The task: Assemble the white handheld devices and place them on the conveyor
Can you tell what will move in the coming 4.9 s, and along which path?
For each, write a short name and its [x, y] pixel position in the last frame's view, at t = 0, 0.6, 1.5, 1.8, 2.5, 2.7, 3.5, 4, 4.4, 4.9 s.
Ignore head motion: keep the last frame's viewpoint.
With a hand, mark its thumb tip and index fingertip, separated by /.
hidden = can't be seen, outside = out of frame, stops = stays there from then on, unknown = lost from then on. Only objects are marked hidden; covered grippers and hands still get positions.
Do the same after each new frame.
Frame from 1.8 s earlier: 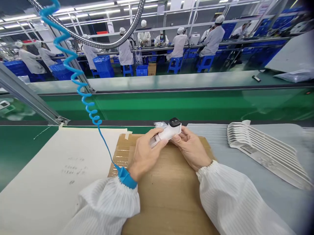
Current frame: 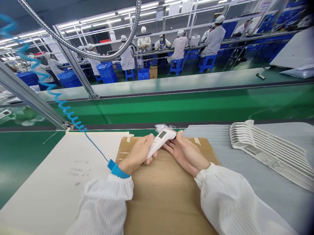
white handheld thermometer: [160, 141] [130, 106] [72, 108] stops
left hand: [155, 134]/[157, 146] [126, 110]/[125, 111] [146, 134]/[147, 131] [145, 134]/[146, 131] [145, 135]/[146, 131] [145, 134]/[146, 131] [148, 133]/[146, 131] [147, 133]/[146, 131] stops
right hand: [176, 129]/[166, 130] [170, 133]/[168, 132] [167, 141]/[168, 133] [167, 145]/[168, 133] [167, 144]/[168, 133] [167, 145]/[168, 133] [169, 148]/[169, 134] [169, 147]/[170, 134] [167, 145]/[168, 134] [166, 144]/[169, 134]

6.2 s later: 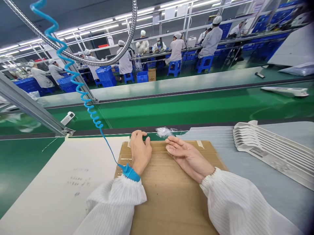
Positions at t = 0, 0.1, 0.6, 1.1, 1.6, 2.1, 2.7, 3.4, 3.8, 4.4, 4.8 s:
right hand: [168, 149]/[170, 138] [168, 149]/[170, 138] [168, 147]/[169, 139] [168, 150]/[170, 140] [170, 143]/[169, 141] [169, 146]/[169, 140] [169, 146]/[169, 141] [169, 146]/[169, 141] [169, 145]/[169, 141] [169, 143]/[168, 141] [171, 139]/[169, 141]

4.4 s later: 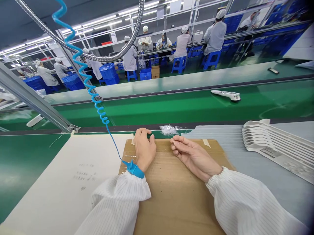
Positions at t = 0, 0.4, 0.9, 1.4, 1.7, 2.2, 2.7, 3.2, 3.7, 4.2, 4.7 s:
right hand: [174, 141]/[173, 139] [177, 138]/[174, 140] [173, 145]/[174, 139] [173, 148]/[174, 139] [173, 148]/[175, 139] [173, 144]/[174, 139] [173, 149]/[174, 140] stops

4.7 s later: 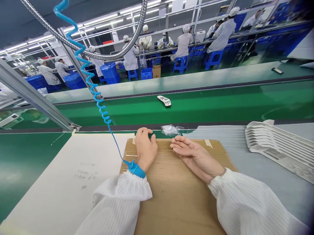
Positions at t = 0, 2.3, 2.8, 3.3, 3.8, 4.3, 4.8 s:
white thermometer body with circuit board: [164, 101] hidden hidden [141, 128] [150, 126] [157, 130] [160, 130]

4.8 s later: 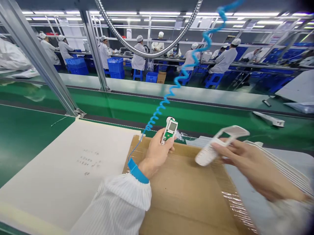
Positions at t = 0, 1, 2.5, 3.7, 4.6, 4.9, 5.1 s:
white thermometer body with circuit board: [169, 132] [206, 138] [204, 146] [219, 158] [207, 151] [180, 138] [149, 120]
white plastic front cover: [220, 144] [203, 139] [204, 145] [219, 158] [207, 150] [180, 137] [149, 119]
left hand: [175, 137]/[174, 130] [183, 146]/[183, 137] [195, 154]/[192, 142] [201, 167]/[190, 154] [177, 136]/[186, 156] [170, 133]/[165, 131] [147, 121]/[144, 115]
right hand: [211, 145]/[211, 147] [191, 143]/[183, 136] [196, 140]/[187, 142] [204, 137]/[200, 145] [205, 138]/[188, 134] [193, 138]/[186, 135] [190, 140]/[185, 136]

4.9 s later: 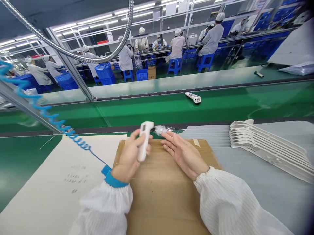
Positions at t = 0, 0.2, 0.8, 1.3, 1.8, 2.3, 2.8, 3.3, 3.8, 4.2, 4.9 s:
white thermometer body with circuit board: [144, 140] [127, 124] [96, 112] stops
white plastic front cover: [144, 139] [127, 123] [96, 112] stops
white thermometer body with circuit board: [193, 97] [193, 97] [193, 97] [193, 97] [193, 97] [193, 97] [193, 97] [193, 97] [173, 101] [146, 159] [125, 146]
left hand: [147, 133]/[145, 131] [130, 124]/[127, 119] [137, 129]/[135, 130] [144, 141]/[144, 138] [142, 141]/[142, 137] [141, 141]/[142, 137] [138, 139]/[139, 135] [147, 106]/[146, 103] [150, 109]/[144, 102] [152, 138]/[148, 132] [143, 139]/[145, 137]
right hand: [172, 133]/[166, 131] [170, 135]/[167, 132] [167, 145]/[170, 132] [166, 145]/[168, 132] [166, 143]/[168, 133] [165, 142]/[168, 133] [166, 142]/[168, 134] [168, 139]/[167, 133] [169, 139]/[168, 133] [166, 138]/[166, 134] [168, 128]/[167, 131]

